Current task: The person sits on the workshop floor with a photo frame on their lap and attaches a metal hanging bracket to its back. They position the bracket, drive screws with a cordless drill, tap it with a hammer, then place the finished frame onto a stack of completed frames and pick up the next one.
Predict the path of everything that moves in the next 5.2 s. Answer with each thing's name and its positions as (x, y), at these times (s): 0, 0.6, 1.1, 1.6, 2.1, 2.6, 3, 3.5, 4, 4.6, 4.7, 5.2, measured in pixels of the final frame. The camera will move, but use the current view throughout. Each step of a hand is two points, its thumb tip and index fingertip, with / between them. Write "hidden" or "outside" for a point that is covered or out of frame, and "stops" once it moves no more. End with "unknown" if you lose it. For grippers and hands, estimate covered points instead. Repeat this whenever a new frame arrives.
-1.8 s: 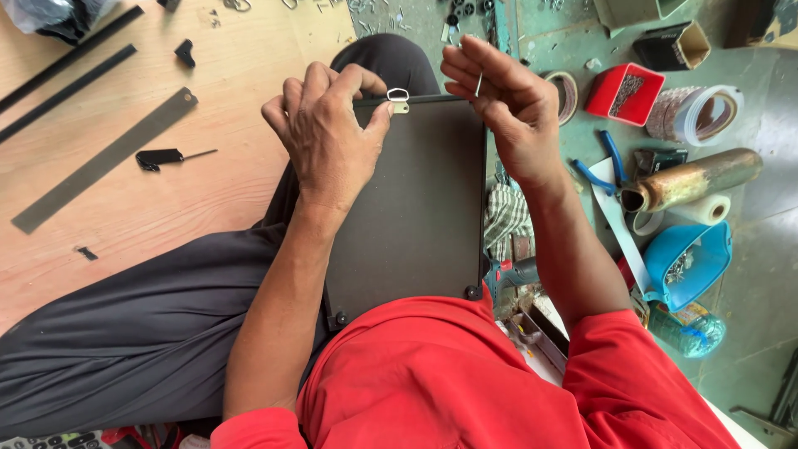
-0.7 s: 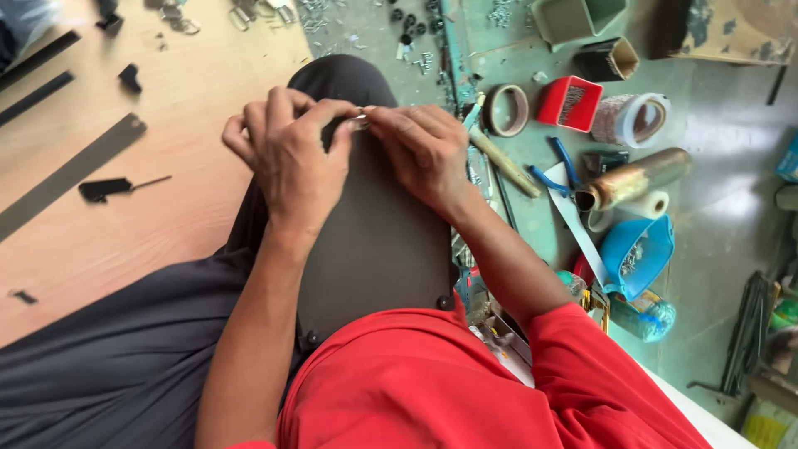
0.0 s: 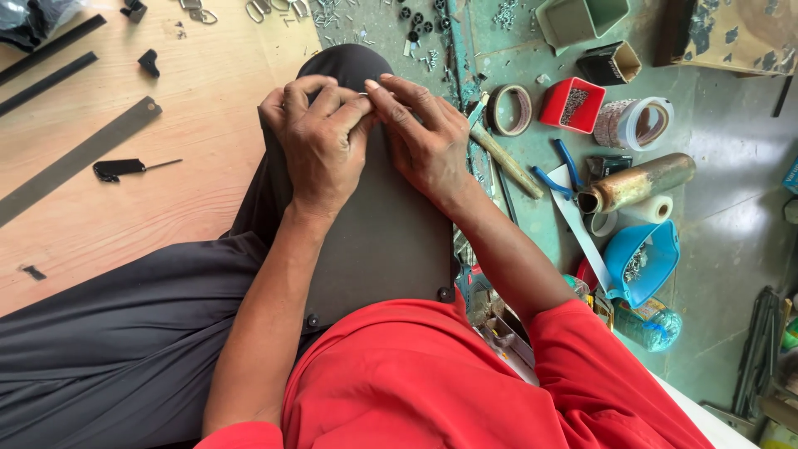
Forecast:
wooden-handled hammer: (501, 156) (491, 145) (467, 120) (584, 198) (490, 146) (490, 174) stops
left hand: (378, 107)/(369, 103) (377, 104)/(374, 103) (378, 104)/(375, 105) (368, 114)/(369, 112) (344, 114)/(345, 101) (368, 118)/(365, 105) (364, 117)/(364, 101) (363, 116)/(361, 100) (363, 117)/(363, 101) (361, 116)/(361, 100) stops
right hand: (385, 112)/(371, 85) (499, 170)/(503, 131) (497, 146)/(492, 106) (481, 182)/(471, 155) (496, 172)/(505, 157) (411, 140)/(416, 104) (382, 125)/(379, 108) (472, 46)/(460, 39) (489, 57)/(490, 54) (503, 12)/(506, 15) (512, 7)/(509, 10) (389, 113)/(390, 109)

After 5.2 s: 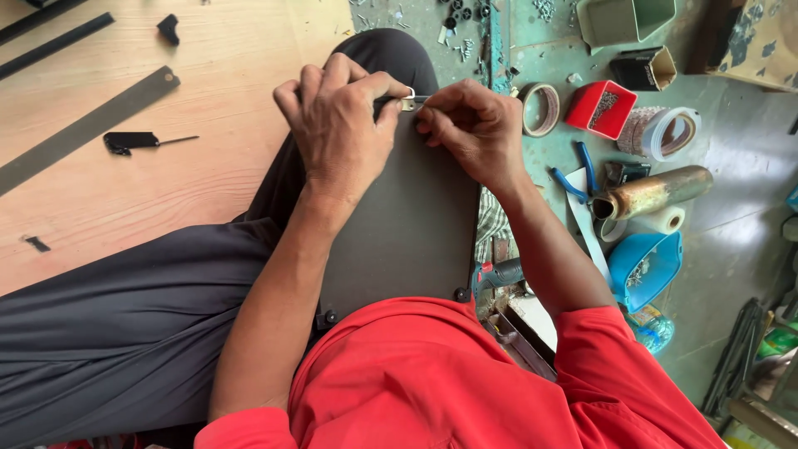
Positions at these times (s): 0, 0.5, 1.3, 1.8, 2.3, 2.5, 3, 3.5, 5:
black photo frame: (401, 210) (399, 211) (398, 210) (403, 209) (403, 208) (406, 209) (401, 206) (405, 211) (382, 220)
metal hanging bracket: (408, 101) (408, 98) (405, 98) (408, 100) (405, 102) (409, 102) (402, 100) (405, 105) (394, 116)
wooden-handled hammer: (525, 185) (525, 185) (525, 185) (525, 185) (490, 187) (510, 159) (544, 162) (519, 131) (510, 208)
cordless drill: (499, 274) (499, 274) (499, 274) (499, 274) (499, 274) (499, 274) (499, 274) (499, 274) (476, 148)
right hand: (428, 110)/(429, 106) (418, 115)/(418, 100) (412, 114)/(416, 101) (414, 113)/(420, 101) (485, 192)/(486, 172) (493, 175)/(495, 156) (552, 174)/(537, 149) (530, 163)/(538, 141) (515, 170)/(514, 143)

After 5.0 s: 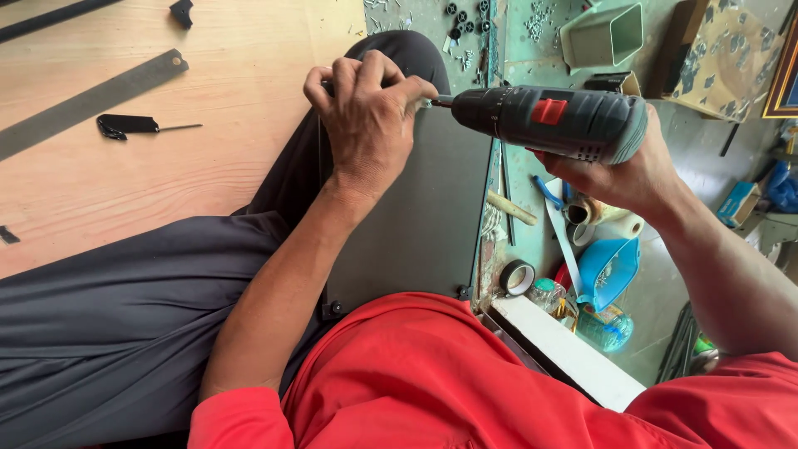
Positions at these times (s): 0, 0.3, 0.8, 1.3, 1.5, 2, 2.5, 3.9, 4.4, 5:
metal hanging bracket: (424, 102) (425, 104) (429, 99) (423, 99) (417, 101) (403, 99) (409, 95) (424, 94) (422, 100) (417, 104)
wooden-handled hammer: (509, 207) (509, 207) (509, 207) (509, 207) (509, 207) (509, 207) (509, 207) (509, 207) (509, 207) (582, 121)
cordless drill: (549, 121) (545, 111) (532, 102) (519, 98) (537, 112) (514, 240) (506, 244) stops
left hand: (420, 98)/(429, 94) (419, 98)/(430, 98) (416, 97)/(417, 88) (417, 95)/(416, 86) (418, 98)/(418, 85) (438, 114)/(447, 87) (430, 126)/(440, 66) (432, 96)/(435, 88) (438, 92)/(441, 92) (440, 94)/(442, 92)
right hand: (544, 156)/(543, 132) (544, 149)/(540, 122) (551, 144)/(548, 107) (546, 138)/(543, 90) (539, 158)/(546, 129) (516, 254)/(520, 226) (482, 112)/(485, 98) (446, 99)/(449, 81) (510, 153)/(515, 145) (555, 161)/(561, 135)

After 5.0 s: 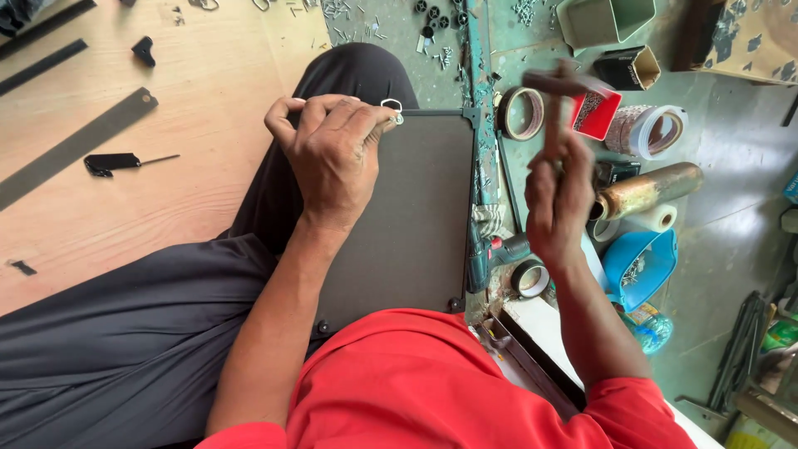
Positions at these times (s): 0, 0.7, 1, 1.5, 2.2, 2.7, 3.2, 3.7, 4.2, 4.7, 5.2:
black photo frame: (394, 218) (390, 222) (383, 226) (361, 215) (361, 215) (361, 215) (399, 220) (401, 229) (407, 225) stops
metal hanging bracket: (393, 112) (391, 108) (376, 121) (360, 118) (360, 118) (360, 118) (399, 115) (411, 117) (413, 113) (407, 110) (404, 109)
wooden-handled hammer: (557, 122) (457, 168) (517, 125) (504, 170) (504, 170) (504, 170) (504, 170) hidden hidden hidden hidden
long nail: hidden hidden hidden hidden (161, 106) (173, 119) (178, 125) stops
small screw: hidden hidden hidden hidden hidden hidden hidden (413, 135) (398, 128) hidden hidden
brown tape roll: (521, 112) (521, 112) (521, 112) (518, 113) (539, 165) stops
left hand: (388, 112)/(388, 111) (386, 121)/(386, 119) (383, 128)/(382, 128) (323, 102)/(316, 107) (176, 130)/(152, 115) (162, 124)/(143, 106) (394, 165)/(390, 103) (398, 166)/(390, 112) (404, 166)/(376, 77) stops
right hand: (533, 166)/(538, 137) (484, 183)/(476, 148) (517, 159)/(530, 137) (527, 95)/(532, 93) (555, 65)/(557, 63) (551, 22)/(556, 25) (507, 79)/(506, 76) (420, 139)/(426, 135) (404, 135)/(403, 123) (398, 132)/(396, 121) (399, 130)/(398, 118)

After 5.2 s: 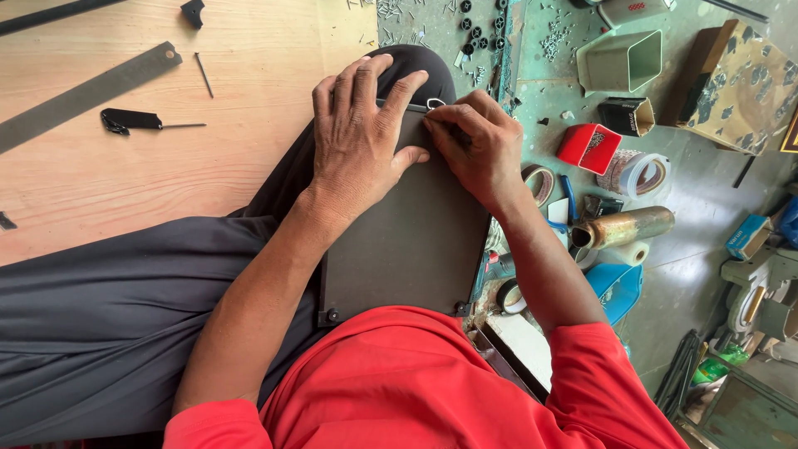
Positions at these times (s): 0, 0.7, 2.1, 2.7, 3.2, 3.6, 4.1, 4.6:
wooden-handled hammer: hidden (510, 190) (519, 176) (511, 215) stops
cordless drill: (499, 266) (499, 266) (499, 266) (496, 285) (549, 195) (526, 156) (508, 150) (504, 147)
left hand: (425, 158)/(421, 73) (430, 157)/(422, 76) (424, 158)/(436, 112) (430, 154)/(438, 99) (428, 150)/(435, 107) (427, 149)/(435, 113) (426, 149)/(434, 111) (429, 151)/(427, 87)
right hand: (431, 124)/(434, 112) (500, 198)/(509, 168) (529, 208)/(534, 188) (502, 291)/(505, 253) (549, 216)/(553, 178) (537, 188)/(545, 155) (532, 182)/(539, 144) (531, 172)/(539, 138)

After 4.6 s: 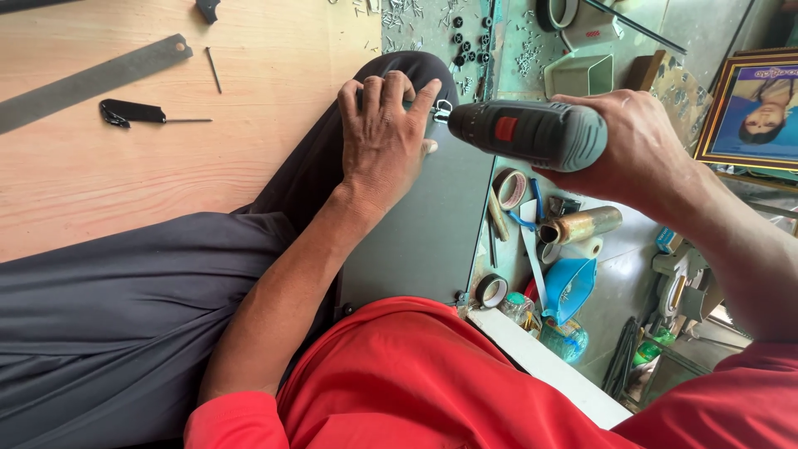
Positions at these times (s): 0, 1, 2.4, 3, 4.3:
black photo frame: (414, 215) (444, 224) outside outside hidden
cordless drill: (526, 133) (491, 241) hidden (465, 231) (465, 231)
left hand: (434, 145)/(437, 83) (403, 132)/(356, 57) outside outside (267, 117)/(198, 80)
right hand: (539, 161)/(545, 129) (509, 252)/(515, 227) outside outside (494, 162)/(512, 140)

